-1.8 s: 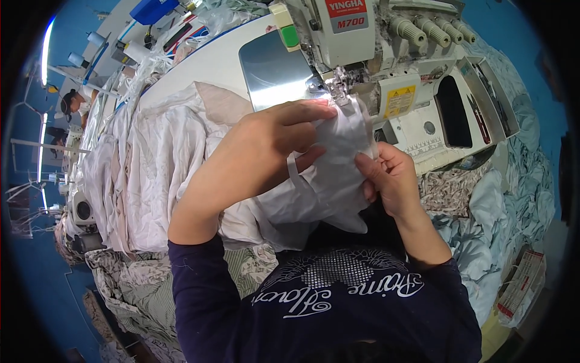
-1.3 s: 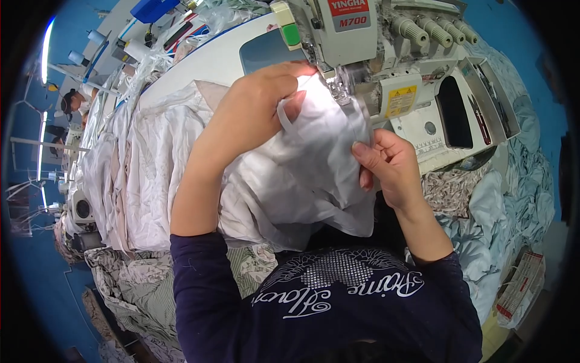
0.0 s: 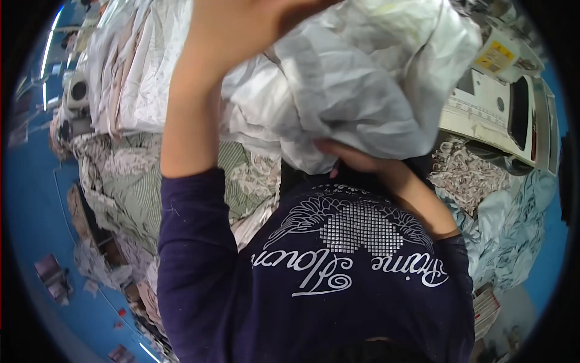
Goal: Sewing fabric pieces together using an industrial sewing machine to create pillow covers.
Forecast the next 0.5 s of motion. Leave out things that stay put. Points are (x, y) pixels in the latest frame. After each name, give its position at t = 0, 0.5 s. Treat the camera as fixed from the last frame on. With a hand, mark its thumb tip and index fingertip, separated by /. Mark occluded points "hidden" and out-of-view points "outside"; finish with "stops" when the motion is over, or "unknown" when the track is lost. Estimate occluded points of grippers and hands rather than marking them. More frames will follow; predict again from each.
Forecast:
white and beige fabric pillow cover: (335, 86) (242, 87)
left hand: outside (282, 143)/(265, 138)
right hand: (318, 149)/(314, 128) outside/(204, 12)

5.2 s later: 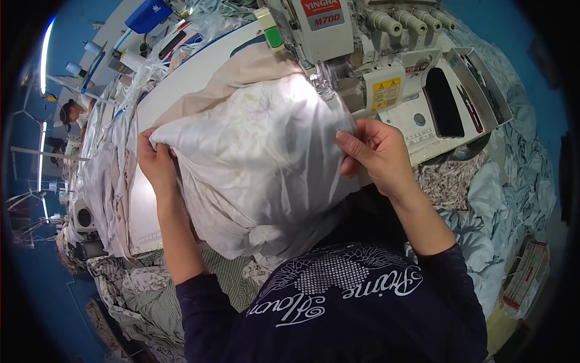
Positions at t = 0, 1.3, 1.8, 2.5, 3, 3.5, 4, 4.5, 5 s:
white and beige fabric pillow cover: (263, 154) (274, 148) (269, 130) (262, 130) (275, 148) (266, 155) (269, 158) (259, 153) (250, 141)
narrow beige fabric offcut strip: hidden hidden (339, 110) (371, 141) hidden hidden hidden hidden hidden
left hand: (162, 141)/(160, 131) (220, 100)/(213, 89) (295, 158)/(296, 166) (292, 154)/(294, 162) (296, 206)/(274, 170) (211, 194)/(207, 192) (178, 140)/(175, 141) (161, 94)/(156, 97) (136, 46)/(132, 53)
right hand: (341, 135)/(345, 145) (324, 192)/(328, 174) (329, 151)/(345, 123) (427, 220)/(429, 214) (372, 162)/(371, 139) (341, 134)/(341, 143) stops

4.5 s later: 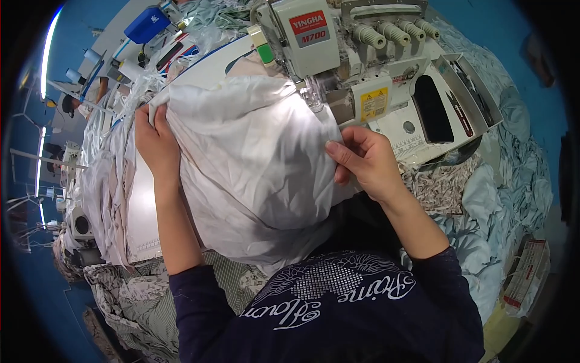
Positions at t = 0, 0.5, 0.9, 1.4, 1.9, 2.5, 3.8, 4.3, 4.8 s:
white and beige fabric pillow cover: (254, 163) (246, 152) (235, 146) (228, 125) (238, 148) (241, 174) (235, 167) (222, 142) (223, 147)
left hand: (161, 106)/(156, 108) (138, 58)/(133, 65) (117, 23)/(108, 33) unknown

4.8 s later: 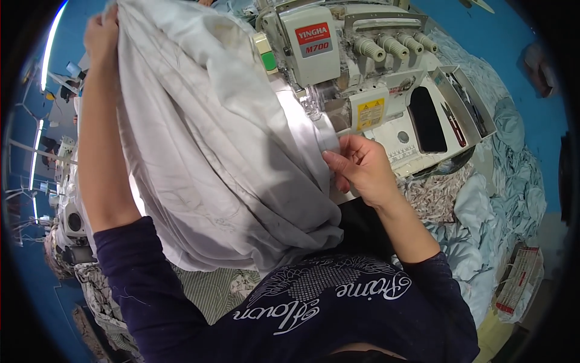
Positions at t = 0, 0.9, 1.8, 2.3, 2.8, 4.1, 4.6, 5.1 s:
white and beige fabric pillow cover: (222, 150) (245, 183) (244, 173) (243, 177) (245, 168) (250, 166) (243, 184) (239, 172)
left hand: (115, 8)/(106, 19) (119, 152)/(111, 145) (253, 232)/(249, 223) (162, 183)/(160, 179) (167, 177)/(165, 177) (173, 96)/(168, 90) (260, 111)/(267, 110) (219, 88)/(227, 75)
right hand: (325, 157)/(328, 158) (371, 269)/(364, 256) (339, 168)/(337, 174) (357, 170)/(360, 158) (329, 150)/(330, 157) (330, 153)/(332, 159) (336, 151)/(337, 157) (336, 151)/(337, 156)

